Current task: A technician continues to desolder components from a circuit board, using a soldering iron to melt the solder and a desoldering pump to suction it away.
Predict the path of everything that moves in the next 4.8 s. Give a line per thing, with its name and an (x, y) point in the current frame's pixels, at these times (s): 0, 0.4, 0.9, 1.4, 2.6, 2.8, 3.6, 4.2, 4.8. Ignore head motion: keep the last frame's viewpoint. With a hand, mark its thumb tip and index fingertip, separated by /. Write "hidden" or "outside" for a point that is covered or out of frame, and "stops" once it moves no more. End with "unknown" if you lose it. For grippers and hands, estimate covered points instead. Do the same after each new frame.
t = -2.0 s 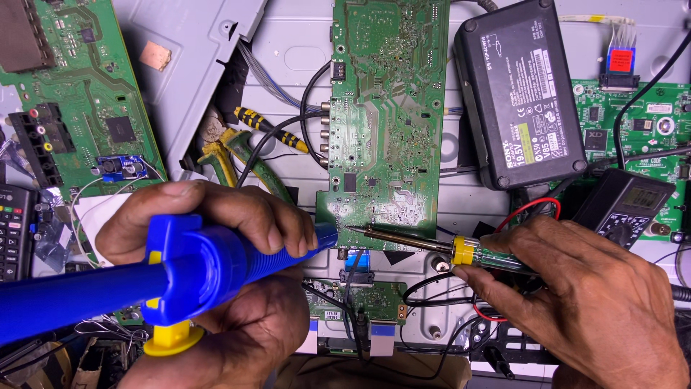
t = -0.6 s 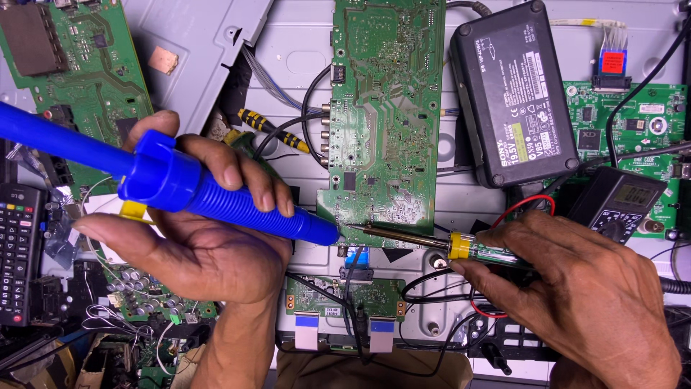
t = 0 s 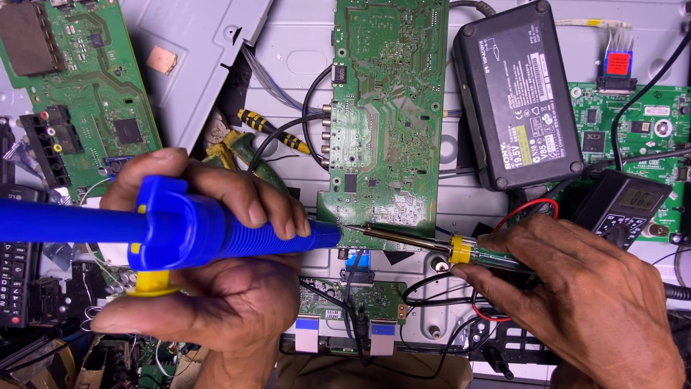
blue and yellow desoldering pump: (181, 229) (179, 223) (175, 237) (175, 272) (104, 284) (110, 281) (120, 260) (118, 263) (96, 258)
soldering iron with yellow collar: (462, 251) (463, 250) (460, 250) (464, 218) (421, 248) (429, 264) (433, 272) (432, 268) (429, 264)
left hand: (111, 337)/(174, 166) (109, 329)/(168, 163) (111, 353)/(159, 172) outside/(156, 196) outside/(67, 228) outside/(76, 231) (119, 336)/(93, 230) (71, 357)/(82, 225) (28, 383)/(73, 210)
right hand: (468, 276)/(499, 248) (468, 274)/(500, 246) (469, 275)/(491, 244) (465, 248)/(497, 248) (421, 275)/(451, 259) (433, 292)/(456, 273) (437, 296)/(454, 269) (437, 293)/(450, 271) (432, 286)/(449, 265)

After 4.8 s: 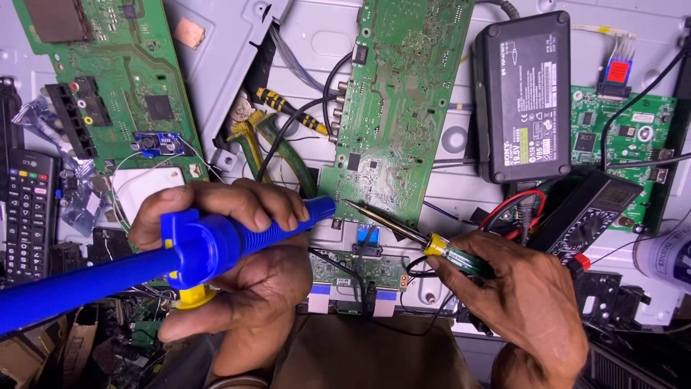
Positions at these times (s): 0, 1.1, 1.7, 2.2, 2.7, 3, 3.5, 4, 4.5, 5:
blue and yellow desoldering pump: (205, 249) (199, 235) (215, 238) (228, 259) (238, 276) (250, 271) (253, 276) (254, 266) (253, 264) (248, 260)
left hand: (176, 345)/(180, 207) (164, 330)/(175, 195) (184, 333)/(187, 194) (200, 351)/(205, 203) (208, 364)/(207, 214) (223, 360)/(217, 212) (232, 365)/(220, 216) (227, 357)/(221, 204) (228, 355)/(221, 202) (226, 359)/(215, 202)
right hand: (439, 265)/(453, 248) (437, 264)/(448, 246) (437, 267)/(450, 242) (439, 262)/(455, 242) (445, 264)/(469, 264) (446, 267)/(469, 257) (445, 269)/(470, 245) stops

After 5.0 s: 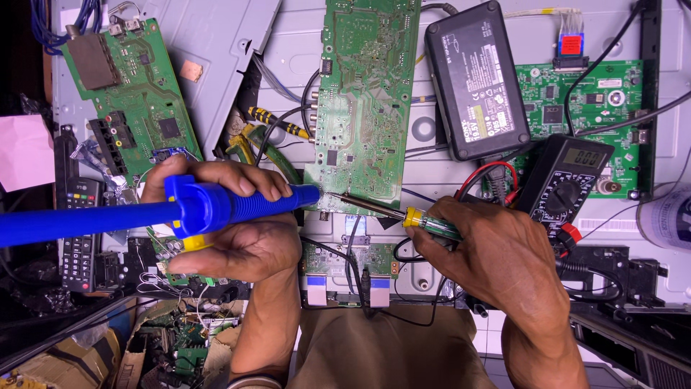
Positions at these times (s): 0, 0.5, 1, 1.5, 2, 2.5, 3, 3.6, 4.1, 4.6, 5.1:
blue and yellow desoldering pump: (201, 207) (200, 200) (199, 198) (200, 196) (214, 185) (205, 210) (239, 193) (359, 227) (442, 250) (444, 236) (250, 203)
soldering iron with yellow collar: (413, 218) (413, 215) (413, 214) (414, 215) (413, 216) (422, 222) (431, 201) (591, 102) (595, 73) (404, 90) (460, 103)
left hand: (177, 272)/(179, 168) (174, 266)/(179, 165) (175, 265)/(177, 164) (172, 263)/(177, 161) (186, 247)/(193, 149) (200, 272)/(188, 176) (284, 170)/(246, 151) (374, 217)/(374, 195) (450, 260)/(478, 209) (448, 250)/(450, 201) (289, 187)/(270, 170)
right hand: (415, 236)/(436, 223) (414, 231)/(437, 216) (415, 231)/(432, 213) (416, 231)/(430, 211) (415, 231)/(432, 213) (427, 241)/(441, 217) (419, 238)/(440, 205) (573, 191)/(554, 133) (536, 178)/(574, 114) (395, 157)/(417, 140) (460, 158)/(455, 158)

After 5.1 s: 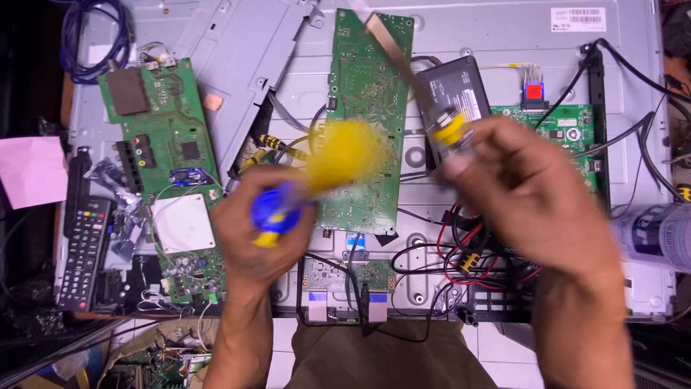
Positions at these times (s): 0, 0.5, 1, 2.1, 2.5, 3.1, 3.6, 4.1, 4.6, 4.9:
blue and yellow desoldering pump: (278, 209) (245, 178) (269, 171) (261, 180) (238, 164) (216, 161) stops
soldering iron with yellow collar: (451, 130) (415, 208) (419, 224) (416, 227) stops
left hand: (309, 196)/(296, 180) (228, 214)/(228, 149) (261, 193)/(251, 157) (254, 198)/(247, 164) (214, 181)/(232, 153) (188, 186)/(207, 139) stops
right hand: (452, 171)/(448, 171) (418, 229)/(427, 210) (423, 243)/(431, 222) (421, 243)/(428, 223) (422, 244)/(429, 224) (421, 243)/(426, 224) (421, 243)/(427, 224) (419, 234)/(422, 220) stops

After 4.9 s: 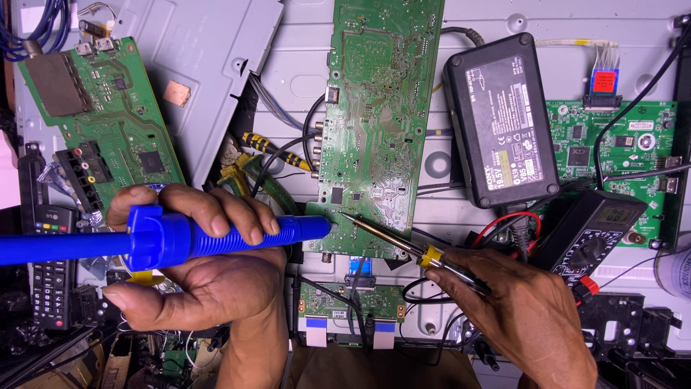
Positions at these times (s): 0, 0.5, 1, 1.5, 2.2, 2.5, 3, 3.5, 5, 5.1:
blue and yellow desoldering pump: (162, 240) (162, 238) (162, 239) (161, 238) (161, 242) (163, 241) (166, 239) (164, 241) (263, 301) (266, 313)
soldering iron with yellow collar: (432, 257) (433, 257) (433, 257) (432, 256) (431, 256) (432, 256) (432, 255) (432, 255) (468, 281) (484, 284)
left hand: (116, 301)/(149, 201) (114, 300)/(150, 202) (116, 302)/(149, 200) (116, 302)/(149, 200) (114, 304)/(147, 202) (117, 304)/(150, 200) (121, 303)/(153, 201) (121, 307)/(151, 201) (277, 383)/(251, 248) outside/(251, 256)
right hand: (440, 280)/(442, 251) (439, 280)/(446, 253) (440, 280)/(448, 252) (441, 279)/(446, 252) (439, 278)/(442, 252) (439, 279)/(445, 252) (440, 280)/(446, 251) (440, 279)/(444, 250) (474, 316)/(482, 281) (490, 319)/(502, 280)

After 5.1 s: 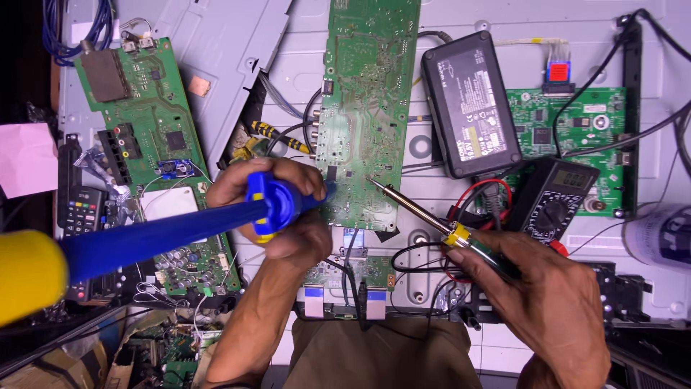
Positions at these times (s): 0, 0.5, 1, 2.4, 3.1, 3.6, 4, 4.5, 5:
blue and yellow desoldering pump: (270, 205) (288, 208) (347, 234) (376, 232) (144, 240) (208, 186) (213, 187) (213, 186) (215, 194)
soldering iron with yellow collar: (458, 236) (483, 211) hidden (282, 191) (392, 192) (409, 209) (412, 230) (415, 236) (410, 237)
left hand: (278, 256)/(260, 173) (327, 191)/(287, 176) (366, 226)/(346, 208) (369, 252)/(374, 186) (96, 308)/(124, 188) (176, 227)/(193, 155) (200, 208)/(191, 172) (200, 220)/(187, 165) (194, 232)/(187, 174)
right hand: (463, 264)/(473, 232) (471, 250)/(477, 212) unknown

